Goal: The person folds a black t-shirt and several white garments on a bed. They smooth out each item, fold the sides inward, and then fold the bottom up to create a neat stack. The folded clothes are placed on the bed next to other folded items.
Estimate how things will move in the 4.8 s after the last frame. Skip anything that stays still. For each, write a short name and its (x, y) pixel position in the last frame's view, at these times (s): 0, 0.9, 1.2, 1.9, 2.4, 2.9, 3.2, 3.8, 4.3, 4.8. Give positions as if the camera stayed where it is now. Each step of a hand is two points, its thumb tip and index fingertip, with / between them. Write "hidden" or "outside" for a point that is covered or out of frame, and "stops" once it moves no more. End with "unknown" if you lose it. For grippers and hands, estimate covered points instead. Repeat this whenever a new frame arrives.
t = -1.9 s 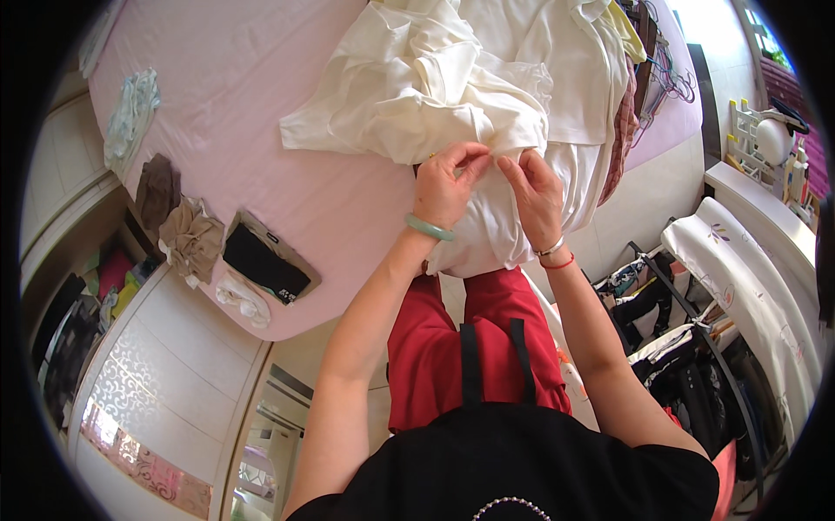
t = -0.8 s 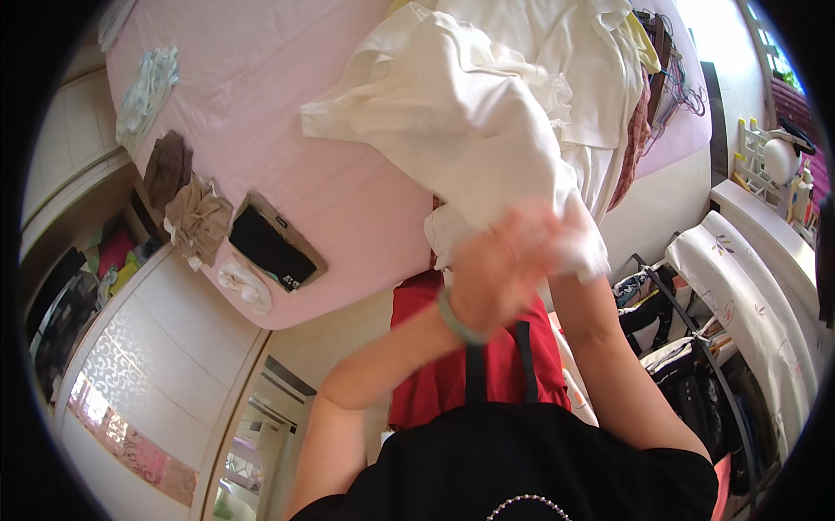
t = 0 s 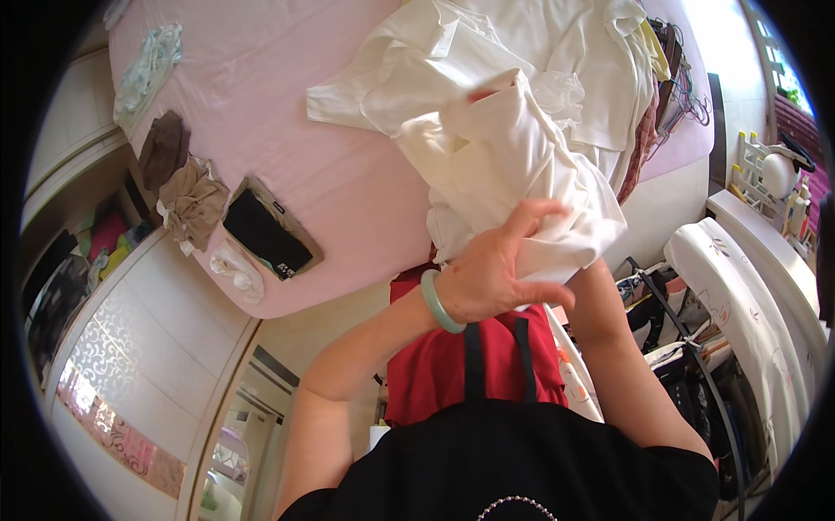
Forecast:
cream-white t-shirt with dark print: (511, 176) (455, 135) (477, 124) (501, 177) (491, 154) (502, 168) (414, 140) (429, 151) (445, 161) (411, 159)
left hand: (557, 262)/(561, 209) (391, 108)/(401, 110) (403, 119)/(399, 123) (590, 282)/(587, 224) (517, 202)/(498, 176) (471, 165)/(481, 158) (316, 186)/(331, 166) (389, 131)/(364, 114) (363, 144)/(364, 121) (364, 199)/(369, 153)
right hand: (526, 141)/(518, 121) (523, 109)/(512, 121) (598, 65)/(602, 52) (499, 193)/(490, 171) (466, 163)/(463, 139) (460, 180)/(456, 145) (479, 162)/(476, 105) (539, 205)/(534, 192) (578, 206)/(581, 195) (482, 169)/(484, 155)

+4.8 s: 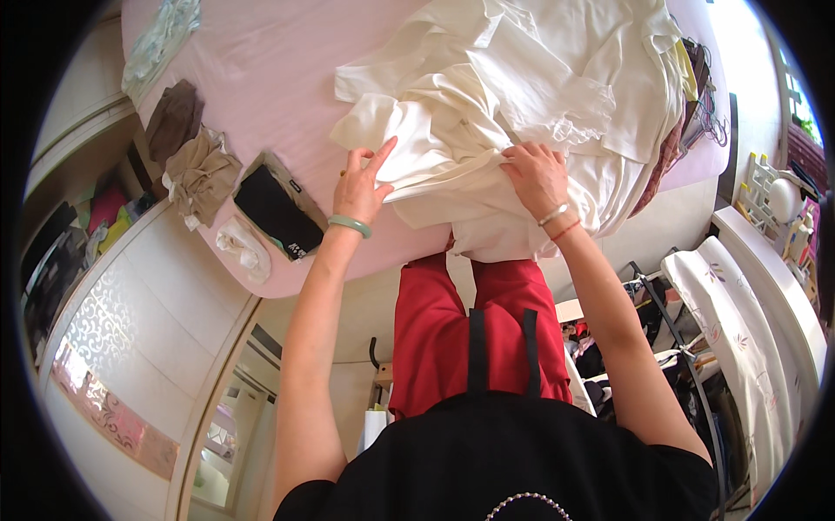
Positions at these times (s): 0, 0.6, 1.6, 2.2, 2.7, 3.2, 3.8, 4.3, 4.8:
cream-white t-shirt with dark print: (437, 150) (411, 170) (292, 425) outside outside outside (207, 490) outside outside
left hand: (384, 186)/(394, 141) (313, 187)/(313, 178) (195, 423)/(162, 370) unknown
right hand: (507, 166)/(510, 153) (505, 238)/(502, 221) unknown

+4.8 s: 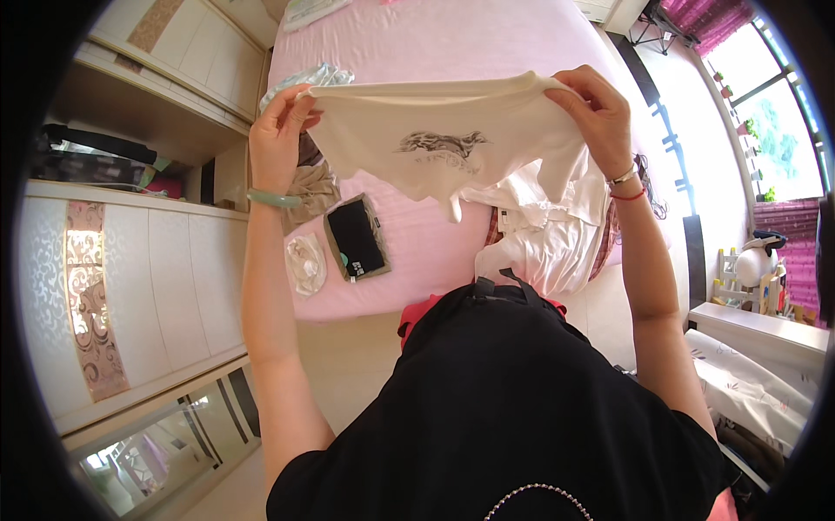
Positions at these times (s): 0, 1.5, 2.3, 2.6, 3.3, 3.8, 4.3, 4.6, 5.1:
cream-white t-shirt with dark print: (441, 135) (446, 144) (435, 147) (408, 143) (423, 162) (440, 181) (428, 134) (459, 120) (445, 148)
left hand: (309, 97)/(316, 89) (426, 99)/(435, 102) (391, 82)/(388, 70) (326, 83)/(337, 66) (343, 116)/(352, 97) (377, 159)/(376, 128) (349, 84)/(350, 71) (357, 95)/(355, 79) (385, 125)/(410, 109)
right hand: (549, 92)/(552, 86) (470, 124)/(472, 106) (472, 177)/(485, 154) (485, 180)/(488, 169) (467, 139)/(479, 123) (463, 179)/(471, 123) (499, 111)/(504, 106) (523, 90)/(531, 87) (529, 34)/(517, 47)

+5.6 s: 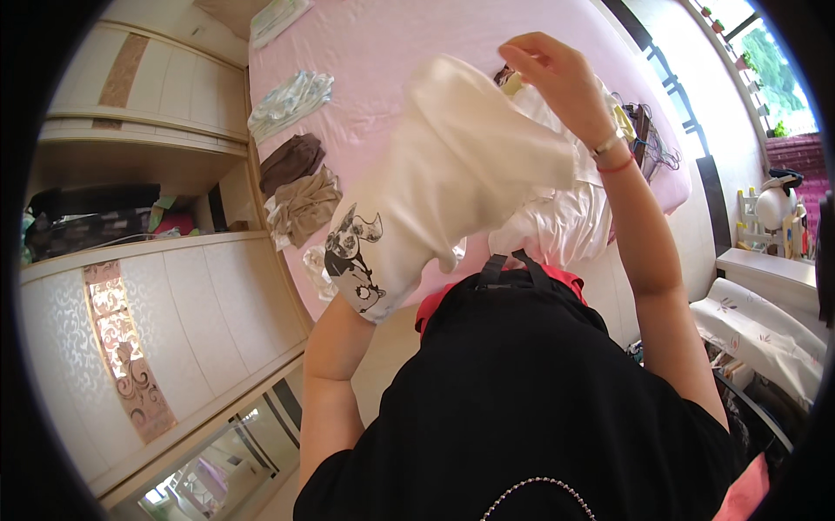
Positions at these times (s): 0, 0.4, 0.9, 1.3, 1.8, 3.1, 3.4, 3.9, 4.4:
cream-white t-shirt with dark print: (437, 176) (429, 174) (445, 185) (474, 181) (444, 130) (381, 122) (347, 102) (419, 184) (414, 182)
left hand: (401, 182)/(429, 162) (398, 181)/(425, 161) (402, 171)/(431, 151) (369, 156)/(408, 158) (367, 170)/(332, 133) (324, 130)/(325, 124) (312, 133)/(307, 124) (427, 249)/(417, 236) (413, 213)/(400, 213)
right hand: (510, 56)/(513, 61) (544, 93)/(541, 83) (493, 158)/(486, 148) (533, 171)/(512, 161) (525, 156)/(519, 122) (402, 76)/(390, 57) (378, 76)/(363, 55) (473, 209)/(461, 183) (446, 184)/(453, 162)

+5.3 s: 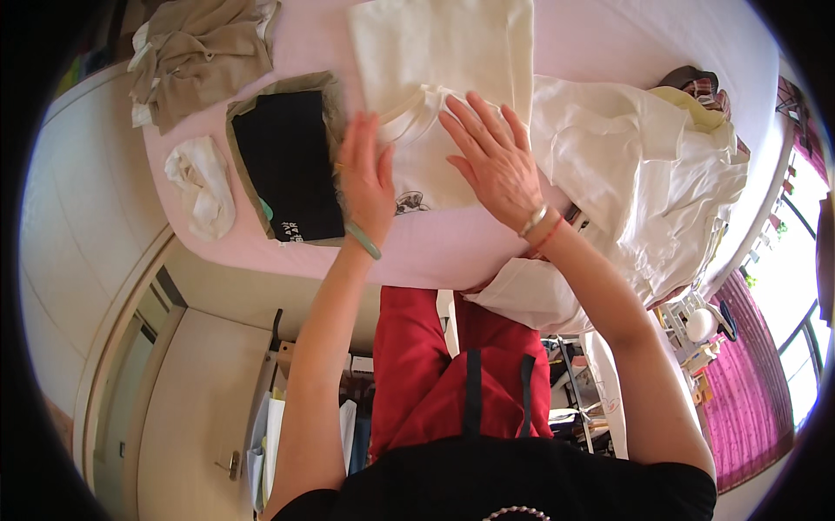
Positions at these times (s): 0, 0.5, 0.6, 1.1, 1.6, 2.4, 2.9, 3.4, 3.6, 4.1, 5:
cream-white t-shirt with dark print: (444, 102) (444, 102) (444, 102) (444, 102) (444, 102) (444, 102) (452, 89) (455, 57) (447, 52) (442, 40) (447, 45)
left hand: (391, 143)/(380, 119) (378, 126)/(380, 108) (386, 153)/(395, 133) (377, 129)/(388, 112) (425, 185)/(433, 140) (423, 228)/(447, 191) (408, 219)/(426, 189) (332, 72)/(382, 72) (372, 69)/(374, 62) (361, 68)/(349, 51) (387, 110)/(358, 93)
right hand: (453, 157)/(446, 113) (454, 150)/(453, 101) (448, 166)/(441, 114) (465, 121)/(451, 87) (466, 171)/(456, 122) (493, 219)/(470, 171) (530, 201)/(502, 169) (541, 47)/(532, 23) (515, 14)/outside (510, 11)/outside (528, 88)/(532, 89)

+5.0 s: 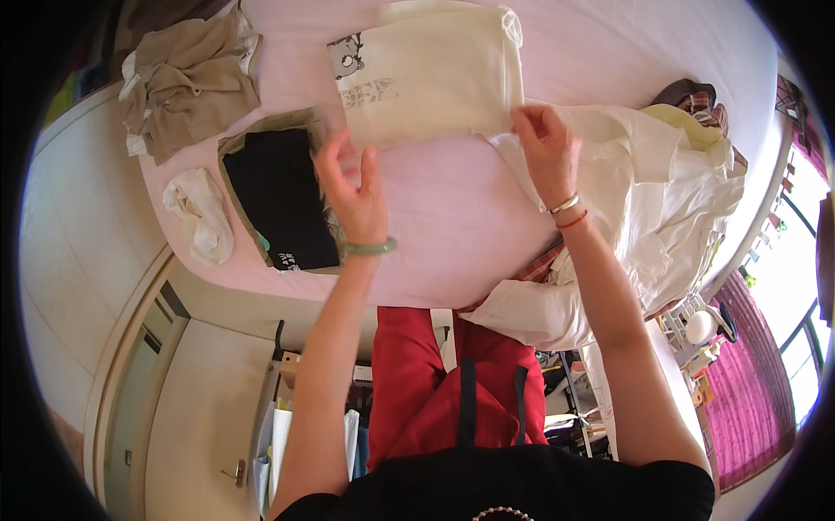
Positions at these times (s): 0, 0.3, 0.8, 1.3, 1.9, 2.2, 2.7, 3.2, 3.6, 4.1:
cream-white t-shirt with dark print: (431, 76) (427, 76) (429, 78) (425, 76) (428, 76) (430, 74) (415, 60) (402, 25) stops
left hand: (371, 149)/(343, 130) (365, 129)/(380, 138) (359, 140)/(367, 144) (405, 86)/(387, 46) (351, 42)/(325, 41) (351, 51)/(336, 50) (377, 66)/(368, 66) (395, 63)/(363, 25) (409, 48)/(380, 6) (405, 84)/(381, 39)
right hand: (513, 117)/(518, 116) (493, 127)/(499, 132) (519, 137)/(526, 128) (441, 81)/(462, 32) (490, 43)/(516, 27) (498, 41)/(526, 39) outside (392, 15)/outside (409, 6)/outside (431, 52)/(438, 6)

